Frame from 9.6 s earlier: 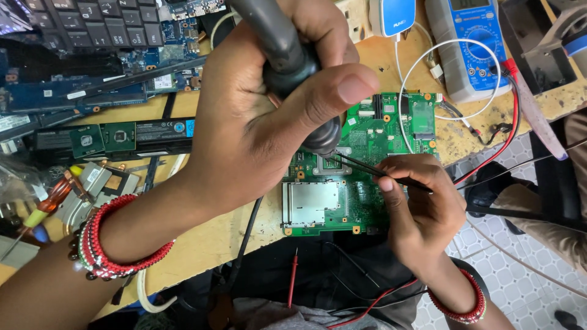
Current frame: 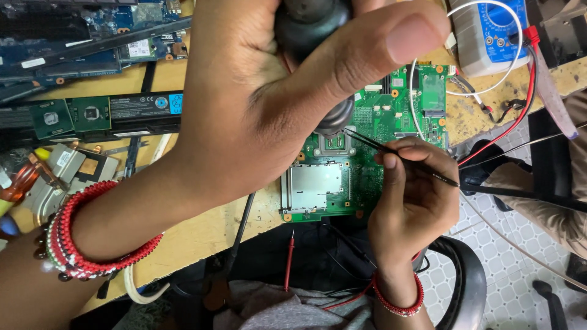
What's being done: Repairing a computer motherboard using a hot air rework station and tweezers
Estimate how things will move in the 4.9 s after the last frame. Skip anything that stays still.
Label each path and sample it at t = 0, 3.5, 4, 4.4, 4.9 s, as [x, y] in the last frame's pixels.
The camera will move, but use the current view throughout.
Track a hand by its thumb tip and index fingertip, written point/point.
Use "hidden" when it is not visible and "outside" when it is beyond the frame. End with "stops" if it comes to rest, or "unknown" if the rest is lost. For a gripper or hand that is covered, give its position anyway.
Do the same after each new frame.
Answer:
black tweezers: [400, 157] [381, 175] [381, 173] [412, 201] outside
right hand: [396, 153]/[405, 157] [382, 180]/[393, 180] [382, 178]/[394, 179] [404, 204]/[408, 201] outside

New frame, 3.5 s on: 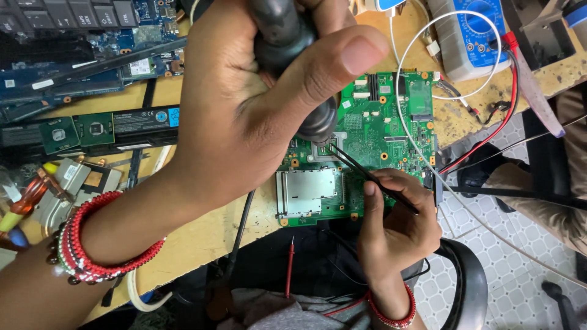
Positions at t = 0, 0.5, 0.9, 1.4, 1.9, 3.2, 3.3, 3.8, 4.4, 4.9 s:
black hot air gun: hidden hidden hidden [286, 75] [247, 107] [300, 85] [302, 88] [303, 86] [297, 85] [303, 86]
black tweezers: [373, 180] [373, 178] [403, 203] outside hidden hidden hidden outside outside outside
right hand: [375, 184]/[385, 183] [375, 182]/[386, 182] [396, 206]/[399, 204] outside [575, 274]/outside unknown

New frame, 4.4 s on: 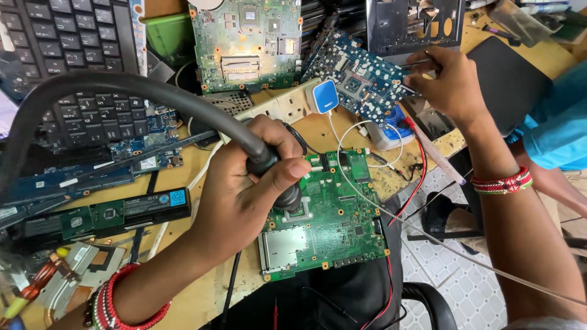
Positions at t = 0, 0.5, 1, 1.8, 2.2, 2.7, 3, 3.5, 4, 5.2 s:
black hot air gun: [270, 172] [273, 172] [274, 173] [282, 176] [284, 182] [288, 185] stops
black tweezers: [431, 62] [433, 63] [436, 64] [492, 158] [457, 178] hidden hidden hidden hidden hidden
blue laptop motherboard: [360, 78] [358, 82] [363, 73] [560, 50] [552, 69] [484, 66] [487, 68] [482, 71] [473, 71] [467, 72]
left hand: [303, 162]/[288, 167] [305, 161]/[291, 165] [305, 161]/[291, 165] [309, 164]/[297, 167] [299, 171]/[282, 170] [300, 174]/[282, 174] [301, 176]/[283, 176] stops
right hand: [408, 79]/[410, 66] [406, 84]/[416, 76] [414, 68]/[415, 76] [534, 87]/[528, 87] [487, 131]/[476, 134] [466, 145]/[449, 163] [483, 149]/[451, 167] [487, 150]/[452, 174] [478, 149]/[448, 171] [473, 148]/[444, 169]

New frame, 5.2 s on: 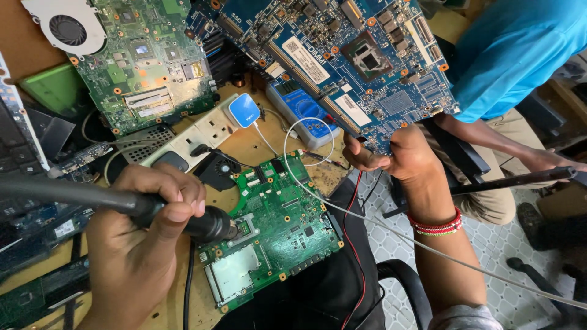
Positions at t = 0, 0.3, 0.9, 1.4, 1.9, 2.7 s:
black hot air gun: [174, 216] [173, 217] [174, 215] [156, 211] [152, 212] [148, 206]
blue laptop motherboard: [341, 60] [342, 61] [343, 62] [387, 80] [399, 88] [387, 99]
left hand: [183, 203]/[175, 206] [182, 203]/[176, 207] [183, 203]/[176, 206] [176, 198]/[175, 201] [171, 197]/[169, 196] [167, 189]/[161, 190]
right hand: [371, 126]/[356, 150] [373, 127]/[356, 153] [378, 126]/[356, 147] [385, 132]/[370, 138] [398, 137]/[379, 130] [394, 137]/[377, 151]

